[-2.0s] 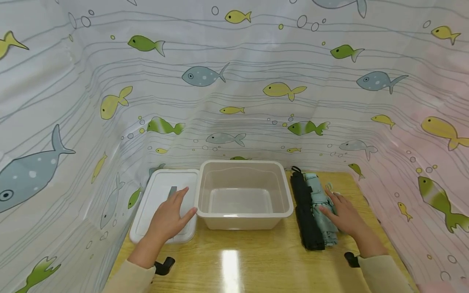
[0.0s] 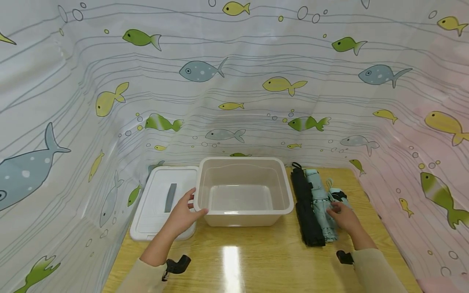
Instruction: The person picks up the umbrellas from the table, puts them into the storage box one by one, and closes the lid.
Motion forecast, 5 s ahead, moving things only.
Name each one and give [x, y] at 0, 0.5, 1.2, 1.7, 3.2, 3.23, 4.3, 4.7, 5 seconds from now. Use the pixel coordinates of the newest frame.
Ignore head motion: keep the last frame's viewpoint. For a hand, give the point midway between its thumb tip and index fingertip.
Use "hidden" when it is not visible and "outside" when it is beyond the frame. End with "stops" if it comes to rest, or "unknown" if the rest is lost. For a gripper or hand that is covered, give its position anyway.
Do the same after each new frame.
light blue folded umbrella: [325, 220] [325, 220] [325, 220] [325, 220] [329, 220] [329, 220] [333, 202] [333, 197] [326, 191]
right hand: [326, 208] [326, 211] [324, 212] [323, 212] [329, 212] [329, 212] [332, 193] [332, 187] [325, 181]

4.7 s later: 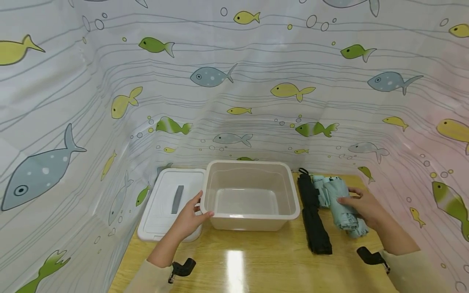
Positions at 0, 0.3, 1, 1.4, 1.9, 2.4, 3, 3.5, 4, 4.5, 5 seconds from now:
light blue folded umbrella: [340, 203] [333, 197] [303, 183] [286, 175] [256, 184] [242, 190] [234, 194] [229, 198] [227, 199] [222, 201] [221, 201]
right hand: [340, 193] [332, 187] [299, 172] [281, 166] [249, 177] [237, 185] [228, 192] [225, 195] [223, 196] [218, 203] [219, 202]

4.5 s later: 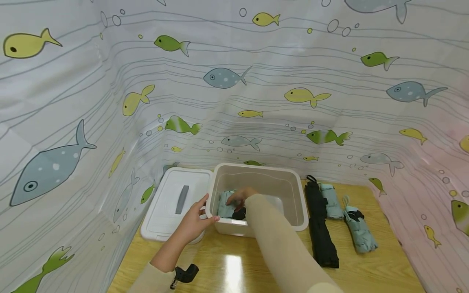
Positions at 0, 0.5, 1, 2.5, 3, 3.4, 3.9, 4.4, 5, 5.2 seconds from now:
right hand: [224, 206] [224, 205] [225, 204] [232, 183] [253, 180] [280, 177] [299, 182] [312, 192] [321, 206] [321, 213]

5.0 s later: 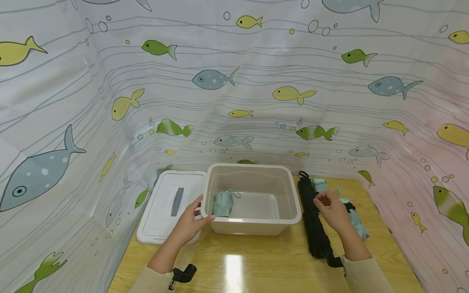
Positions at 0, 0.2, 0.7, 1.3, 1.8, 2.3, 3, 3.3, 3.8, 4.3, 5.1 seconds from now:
black folded umbrella: [317, 236] [317, 236] [317, 236] [317, 236] [317, 236] [316, 237] [316, 237] [317, 236] [319, 224] [319, 213] [307, 193]
right hand: [312, 200] [312, 207] [313, 220] [313, 223] [313, 225] [312, 226] [314, 227] [317, 227] [321, 215] [322, 202] [307, 180]

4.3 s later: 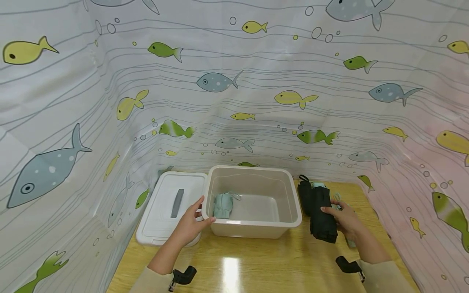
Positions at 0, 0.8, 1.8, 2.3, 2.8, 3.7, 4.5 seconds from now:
black folded umbrella: [322, 215] [311, 195] [273, 189] [258, 191] [249, 200] [243, 205] [239, 205]
right hand: [323, 205] [309, 184] [266, 179] [250, 185] [241, 195] [237, 200] [234, 206]

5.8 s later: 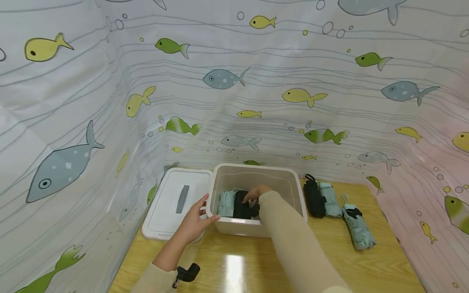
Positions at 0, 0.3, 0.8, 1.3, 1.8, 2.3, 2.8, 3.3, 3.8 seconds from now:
right hand: [242, 203] [245, 200] [249, 190] [256, 189] [268, 192] [285, 194] [309, 195] [334, 198] [352, 208]

